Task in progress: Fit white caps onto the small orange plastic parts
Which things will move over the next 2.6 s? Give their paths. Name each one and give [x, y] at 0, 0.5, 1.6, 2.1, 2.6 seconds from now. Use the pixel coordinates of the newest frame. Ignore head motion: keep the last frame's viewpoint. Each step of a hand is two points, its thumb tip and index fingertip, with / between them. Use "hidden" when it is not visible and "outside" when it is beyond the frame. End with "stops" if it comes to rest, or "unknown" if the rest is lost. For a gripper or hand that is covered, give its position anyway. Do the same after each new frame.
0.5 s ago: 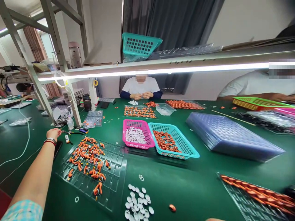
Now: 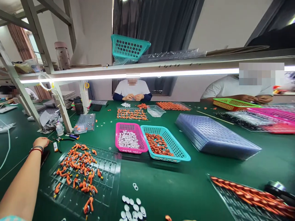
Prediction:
orange plastic earbud shell: [88, 205] [88, 205] hidden [94, 199] outside
left hand: [54, 131]/[52, 129] [82, 147]/[81, 147] [93, 201]/[93, 207] [95, 198]/[96, 196] outside

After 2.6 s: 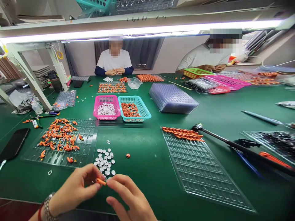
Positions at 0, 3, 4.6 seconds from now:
orange plastic earbud shell: [101, 182] [144, 219] [131, 211]
left hand: [100, 182]/[99, 181] [108, 210]/outside [120, 206]/[119, 205]
right hand: [114, 193]/[107, 184] [136, 212]/[135, 215] [124, 208]/[124, 212]

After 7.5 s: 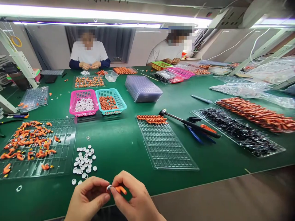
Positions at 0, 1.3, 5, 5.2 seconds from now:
orange plastic earbud shell: [120, 190] [115, 190] [113, 196] [112, 196]
left hand: [111, 194]/[109, 187] [104, 194]/[110, 192] [105, 195]/[107, 190] [107, 198]/[107, 188]
right hand: [113, 187]/[114, 193] [106, 192]/[109, 191] [115, 194]/[113, 189] [114, 194]/[112, 190]

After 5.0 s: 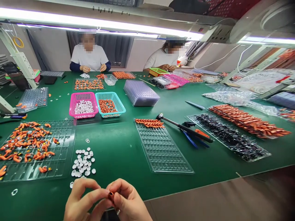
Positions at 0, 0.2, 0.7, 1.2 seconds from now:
left hand: [105, 197]/[107, 193] [108, 200]/[107, 191] [104, 196]/[107, 198] [105, 197]/[112, 187]

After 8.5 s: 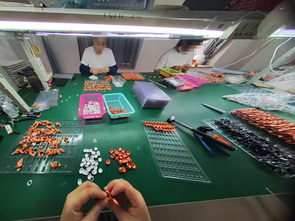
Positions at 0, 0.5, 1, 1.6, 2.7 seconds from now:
orange plastic earbud shell: [112, 199] [112, 200] [113, 205] [113, 199] [110, 194]
right hand: [105, 201]/[110, 199] [110, 198]/[110, 201] [115, 200]/[110, 201] [110, 210]/[111, 199] [115, 198]/[110, 193]

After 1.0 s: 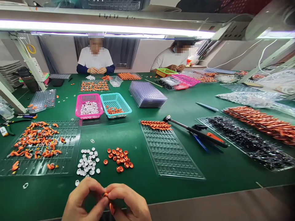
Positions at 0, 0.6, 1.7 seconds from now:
orange plastic earbud shell: [111, 205] [110, 200] [107, 194]
right hand: [112, 200]/[107, 202] [107, 210]/[108, 199] [112, 198]/[107, 194]

